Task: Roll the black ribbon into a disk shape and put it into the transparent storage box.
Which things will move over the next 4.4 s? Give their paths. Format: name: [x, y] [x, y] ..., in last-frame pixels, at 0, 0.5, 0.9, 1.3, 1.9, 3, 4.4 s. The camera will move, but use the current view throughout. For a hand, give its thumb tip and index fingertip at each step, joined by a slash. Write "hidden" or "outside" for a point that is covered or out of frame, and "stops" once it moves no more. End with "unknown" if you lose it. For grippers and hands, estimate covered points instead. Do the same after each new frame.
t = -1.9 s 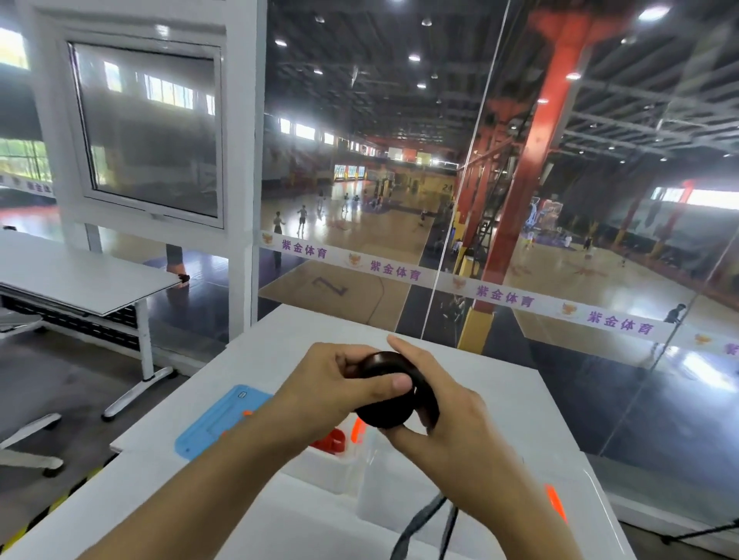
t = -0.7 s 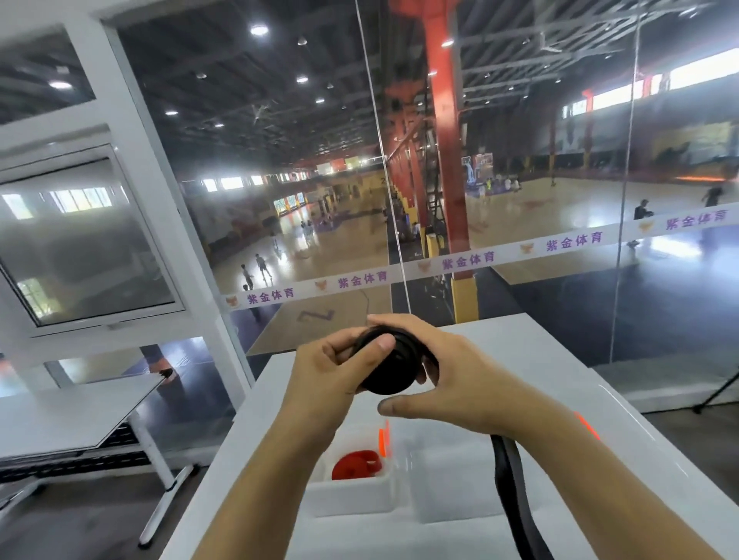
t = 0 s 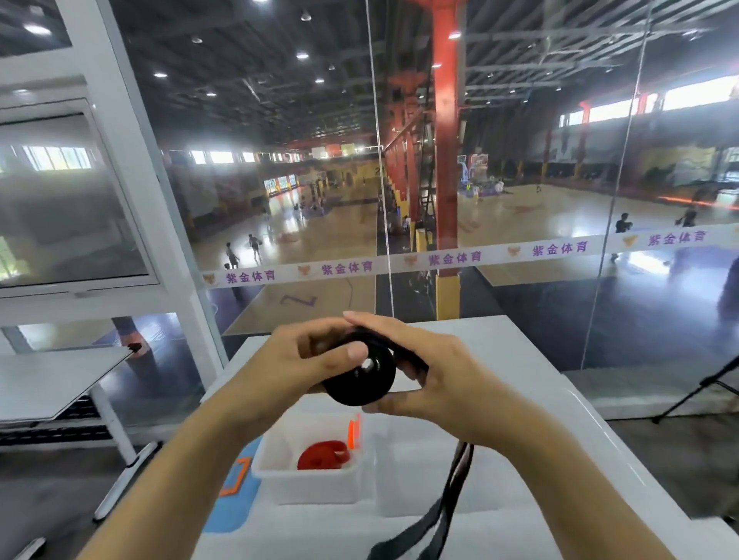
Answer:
black ribbon: [359, 369] [386, 339] [395, 362] [384, 410] [397, 378] [367, 374] [371, 389]
left hand: [372, 345]/[375, 329] [392, 320]/[392, 309] [385, 339]/[396, 336] [389, 370]/[399, 369] [382, 350]/[389, 349] [345, 341]/[367, 348] [355, 377]/[363, 382]
right hand: [368, 404]/[350, 313] [365, 395]/[403, 290] [367, 410]/[419, 332] [391, 437]/[383, 356] [373, 426]/[414, 343] [353, 445]/[392, 339] [348, 432]/[383, 353]

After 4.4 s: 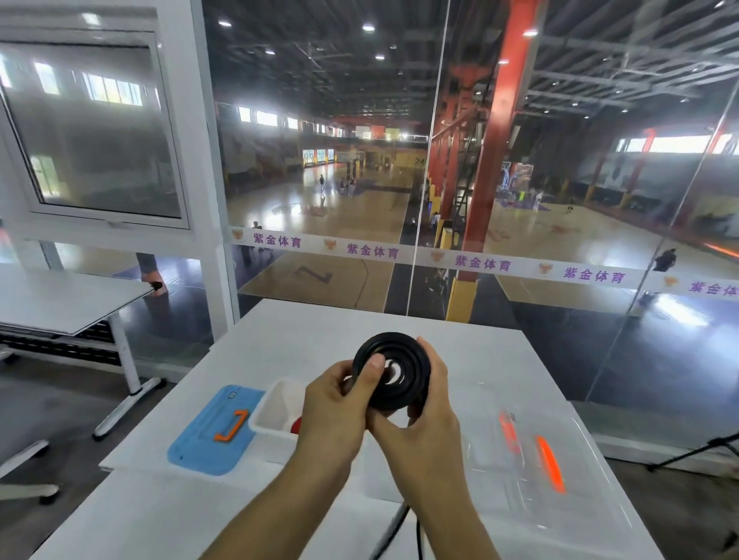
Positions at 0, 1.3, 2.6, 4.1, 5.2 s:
black ribbon: [391, 371] [381, 382] [375, 386] [363, 476] [418, 433]
left hand: [379, 355]/[385, 362] [361, 356]/[371, 361] [369, 356]/[370, 357] [339, 446]/[340, 462] [411, 425]/[404, 431]
right hand: [361, 407]/[411, 338] [364, 427]/[401, 346] [362, 440]/[403, 353] [370, 502]/[388, 468] [425, 421]/[432, 428]

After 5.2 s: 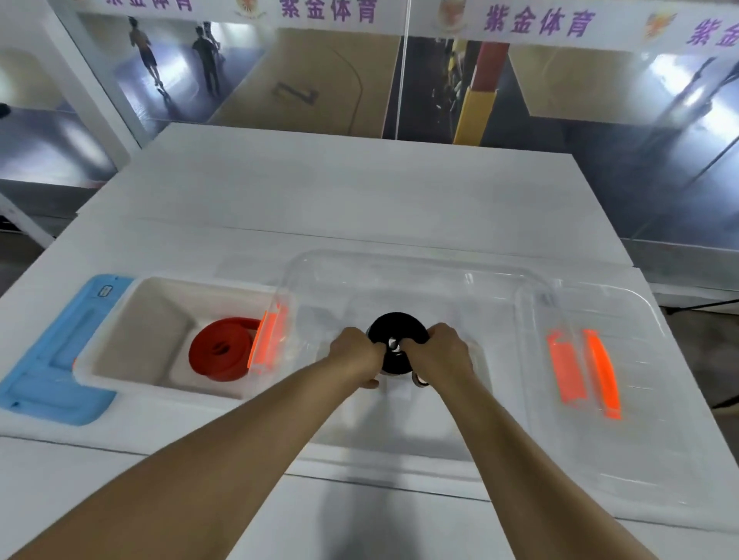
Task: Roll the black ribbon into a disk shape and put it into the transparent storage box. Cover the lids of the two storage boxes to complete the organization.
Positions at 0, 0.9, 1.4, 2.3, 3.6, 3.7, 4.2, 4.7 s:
blue lid with orange handle: [63, 350] [63, 350] [63, 350] [63, 350] [55, 334] [50, 340] [171, 366] [220, 340]
left hand: [380, 348]/[369, 353] [374, 368]/[374, 370] [365, 351]/[369, 339] [41, 523]/[53, 496] outside outside [9, 355]/[28, 347] [59, 339]/[69, 333]
right hand: [405, 341]/[419, 346] [404, 356]/[411, 344] [413, 334]/[411, 313] [84, 481]/[71, 447] [12, 370]/[34, 347] [23, 361]/[49, 331] [174, 321]/[200, 302] [185, 396]/[250, 372]

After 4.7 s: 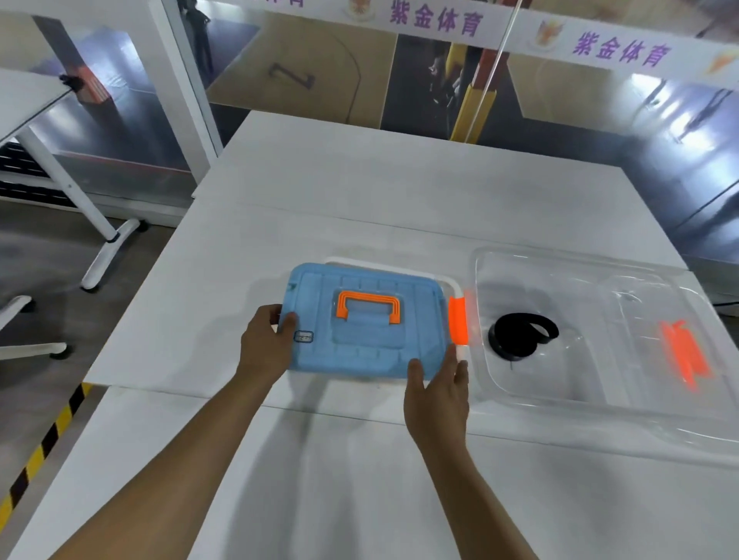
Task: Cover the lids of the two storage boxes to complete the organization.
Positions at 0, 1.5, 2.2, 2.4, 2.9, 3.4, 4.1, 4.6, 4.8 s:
blue lid with orange handle: [367, 320] [343, 312] [314, 303] stops
clear lid with orange handle: [691, 350] [691, 350] [691, 350] [691, 350] [691, 350] [693, 361] outside outside [675, 322]
left hand: [291, 312]/[285, 308] [276, 328]/[260, 303] [460, 424]/[457, 396] [552, 478]/[547, 449] [664, 533]/[659, 503] [634, 547]/[630, 494] [690, 519]/[667, 490] [685, 446]/[663, 414] [601, 400]/[567, 359]
right hand: [419, 361]/[457, 345] [408, 346]/[421, 319] [528, 427]/[539, 383] [633, 479]/[641, 438] [731, 490]/[732, 462] [688, 370]/[701, 371] outside outside [707, 324]/[699, 311]

